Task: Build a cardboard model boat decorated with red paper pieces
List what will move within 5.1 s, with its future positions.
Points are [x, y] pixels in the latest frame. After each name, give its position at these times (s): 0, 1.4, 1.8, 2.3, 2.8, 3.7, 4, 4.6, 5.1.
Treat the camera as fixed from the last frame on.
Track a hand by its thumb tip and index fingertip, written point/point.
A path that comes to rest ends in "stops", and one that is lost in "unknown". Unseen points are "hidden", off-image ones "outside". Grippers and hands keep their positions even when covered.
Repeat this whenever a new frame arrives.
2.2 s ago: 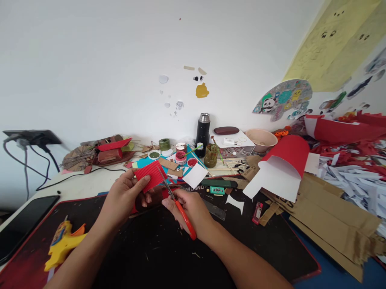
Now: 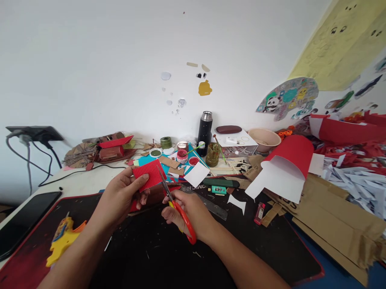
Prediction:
red corrugated paper piece: [150, 174] [158, 181] [158, 181] [158, 181] [158, 181] [149, 176] [147, 174] stops
scissors with red and yellow handles: [175, 205] [179, 202] [180, 202] [180, 202] [179, 202] [192, 186] [196, 182] [190, 185] [199, 191]
left hand: [153, 173]/[147, 174] [164, 178]/[157, 181] [164, 179]/[157, 181] [165, 179]/[158, 179] [164, 179]/[157, 179] [153, 175]/[148, 178] [152, 174]/[149, 178] [153, 174]/[151, 177] [149, 173]/[148, 179]
right hand: [156, 214]/[163, 205] [165, 197]/[170, 207] [164, 197]/[170, 207] [164, 196]/[169, 207] [164, 198]/[171, 209] [181, 178]/[184, 188] [185, 180]/[187, 183] [183, 181]/[184, 183] [187, 189]/[195, 188]

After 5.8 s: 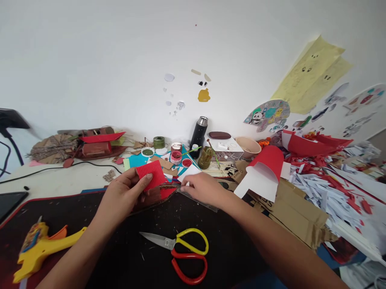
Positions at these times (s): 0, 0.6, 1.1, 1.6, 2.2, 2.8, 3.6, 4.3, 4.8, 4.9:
red corrugated paper piece: [151, 174] [153, 174] [147, 173] [161, 183] [164, 187] [164, 193] [157, 185] [156, 188] stops
thin red paper strip: [169, 186] [173, 176] [175, 168] [171, 181] [172, 184] hidden hidden hidden hidden hidden
left hand: [157, 174]/[151, 179] [158, 173]/[154, 179] [154, 171]/[149, 177] [169, 181]/[164, 182] [168, 184]/[165, 182] [176, 179]/[170, 183] [169, 172]/[159, 177] [166, 174]/[158, 178] stops
right hand: [182, 190]/[182, 190] [170, 181]/[172, 183] [175, 164]/[176, 170] [171, 176]/[172, 182] [170, 181]/[171, 188] [169, 186]/[170, 193] [167, 188]/[169, 196] [167, 190]/[166, 199] stops

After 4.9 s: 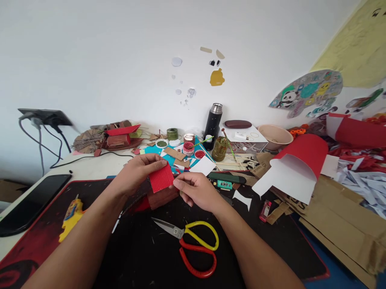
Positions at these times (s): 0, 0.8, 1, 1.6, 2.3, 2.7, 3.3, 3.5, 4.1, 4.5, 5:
red corrugated paper piece: [162, 177] [163, 178] [162, 177] [161, 174] [161, 176] [150, 167] [144, 164] [143, 164] [136, 161] [136, 157] [139, 154]
scissors with red and yellow handles: [186, 238] [186, 238] [186, 238] [186, 238] [186, 238] [186, 238] [188, 236] [190, 243] [205, 222] [189, 188] [181, 167]
left hand: [172, 164]/[163, 168] [172, 168]/[166, 167] [171, 167]/[165, 165] [171, 164]/[162, 165] [172, 168]/[163, 165] [158, 157]/[149, 158] [151, 153]/[141, 155] [150, 153]/[141, 155] [141, 148]/[140, 148] [139, 144]/[136, 146] [141, 143]/[137, 147]
right hand: [172, 181]/[171, 190] [173, 180]/[174, 188] [173, 179]/[172, 188] [175, 176]/[176, 184] [173, 179]/[174, 186] [178, 195]/[179, 200] [200, 258]/[190, 235] [205, 273]/[190, 245] [215, 235]/[189, 220] [198, 176]/[176, 184] [191, 163]/[167, 169]

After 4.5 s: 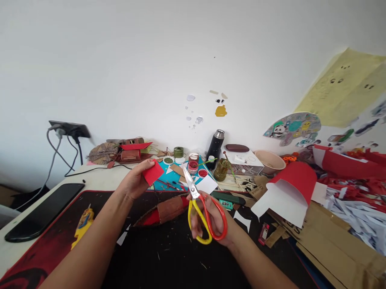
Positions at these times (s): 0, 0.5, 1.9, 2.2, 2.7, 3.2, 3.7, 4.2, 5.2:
red corrugated paper piece: [153, 173] [154, 170] [166, 159] [167, 160] [166, 159] [166, 159] [171, 165] [174, 166] [175, 166]
scissors with red and yellow handles: [198, 202] [193, 184] [197, 187] [197, 189] [196, 192] [193, 195] [191, 198] [192, 196] [193, 195]
left hand: [157, 162]/[153, 162] [157, 161]/[152, 163] [172, 152]/[166, 150] [174, 154]/[167, 150] [172, 152]/[165, 151] [172, 151]/[166, 152] [177, 155]/[169, 157] [180, 157]/[172, 159] [183, 157]/[176, 159]
right hand: [207, 192]/[186, 198] [202, 181]/[179, 184] [205, 184]/[182, 185] [205, 190]/[179, 188] [199, 185]/[179, 193] [188, 188]/[181, 198] [180, 197]/[181, 201] [182, 193]/[182, 201] [183, 193]/[182, 199]

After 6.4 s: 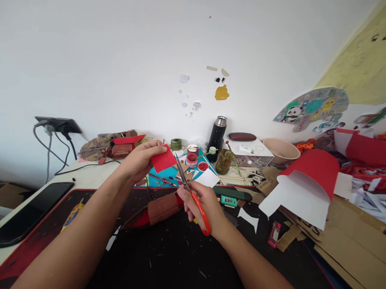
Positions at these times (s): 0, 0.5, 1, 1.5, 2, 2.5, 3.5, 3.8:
red corrugated paper piece: [163, 160] [164, 160] [164, 160] [165, 163] [178, 176] [177, 175] [153, 153] [159, 158]
scissors with red and yellow handles: [191, 193] [191, 192] [192, 192] [194, 188] [199, 186] [198, 184] [184, 200] [186, 198]
left hand: [170, 148]/[163, 151] [170, 148]/[163, 151] [171, 149]/[163, 152] [174, 152]/[167, 153] [189, 164]/[183, 163] [188, 165]/[182, 165] [161, 141]/[150, 144] [167, 145]/[157, 149]
right hand: [176, 190]/[177, 195] [176, 189]/[178, 195] [177, 189]/[178, 194] [184, 181]/[182, 188] [192, 176]/[191, 187] [193, 175]/[191, 188] [169, 199]/[172, 203] [170, 197]/[172, 201]

